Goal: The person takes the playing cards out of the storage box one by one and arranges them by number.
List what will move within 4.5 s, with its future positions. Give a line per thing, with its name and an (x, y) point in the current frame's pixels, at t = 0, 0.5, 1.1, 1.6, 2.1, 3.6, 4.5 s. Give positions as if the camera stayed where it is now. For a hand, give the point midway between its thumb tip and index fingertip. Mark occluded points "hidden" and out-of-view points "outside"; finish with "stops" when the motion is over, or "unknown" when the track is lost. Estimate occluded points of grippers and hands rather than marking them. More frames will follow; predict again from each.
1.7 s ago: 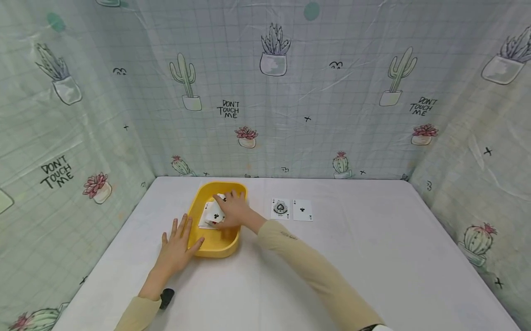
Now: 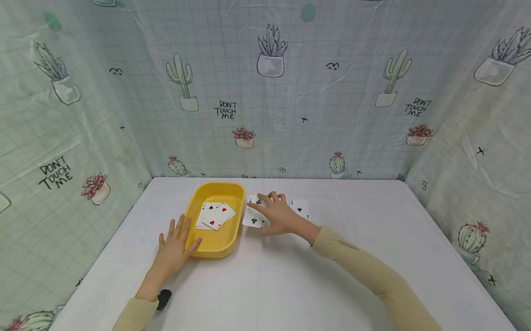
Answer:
two of clubs playing card: (256, 211) (277, 210) (301, 210) (314, 212) (315, 212) (277, 237) (278, 238)
right hand: (252, 217) (274, 214) (299, 213) (314, 213) (314, 214) (276, 241) (276, 241)

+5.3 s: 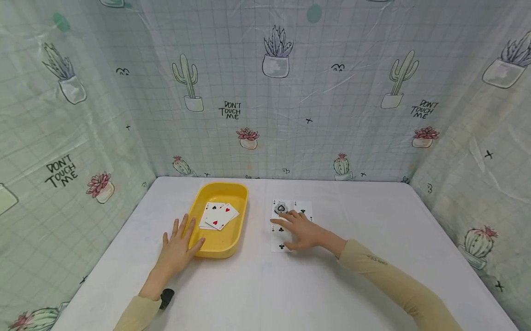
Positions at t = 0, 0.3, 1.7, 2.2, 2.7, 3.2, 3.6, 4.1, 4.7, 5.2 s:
right hand: (275, 232) (270, 226) (227, 215) (216, 216) (212, 219) stops

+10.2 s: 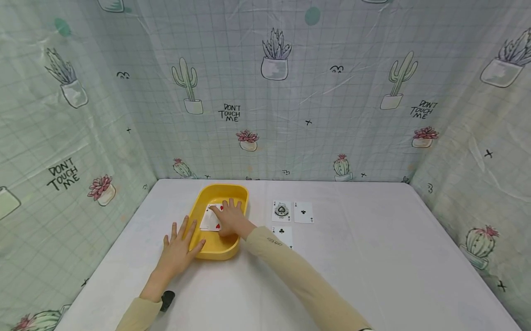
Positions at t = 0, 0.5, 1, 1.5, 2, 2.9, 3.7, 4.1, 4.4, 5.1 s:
two of hearts playing card: (218, 220) (221, 218) (220, 217) (225, 214) (236, 213) (275, 222) (306, 232) (312, 235) (310, 239) (307, 239)
right hand: (212, 220) (215, 219) (215, 216) (223, 212) (234, 214) (273, 225) (303, 235) (309, 238) (306, 241) (304, 241)

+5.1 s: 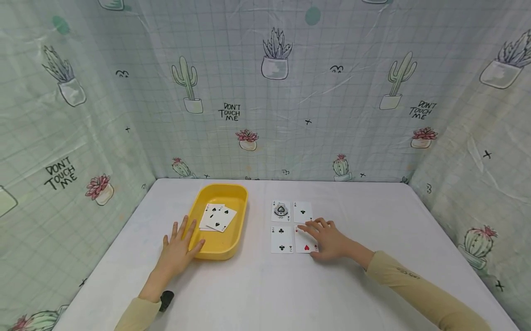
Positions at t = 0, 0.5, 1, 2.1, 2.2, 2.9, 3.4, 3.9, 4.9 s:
right hand: (303, 240) (303, 241) (299, 238) (266, 230) (263, 228) (237, 220) (223, 221) (214, 220) (211, 220)

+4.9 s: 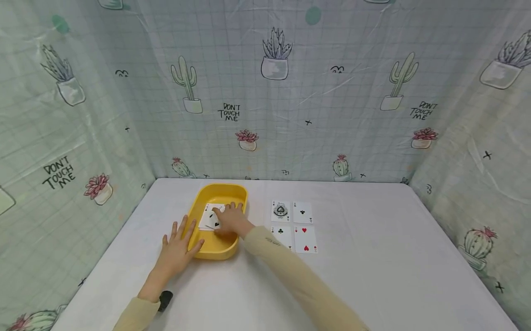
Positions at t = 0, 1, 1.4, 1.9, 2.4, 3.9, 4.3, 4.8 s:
two of spades playing card: (218, 221) (218, 222) (220, 219) (221, 218) (228, 218) (285, 231) (303, 231) (322, 237)
right hand: (211, 220) (211, 220) (212, 218) (213, 218) (222, 219) (278, 232) (298, 233) (320, 239)

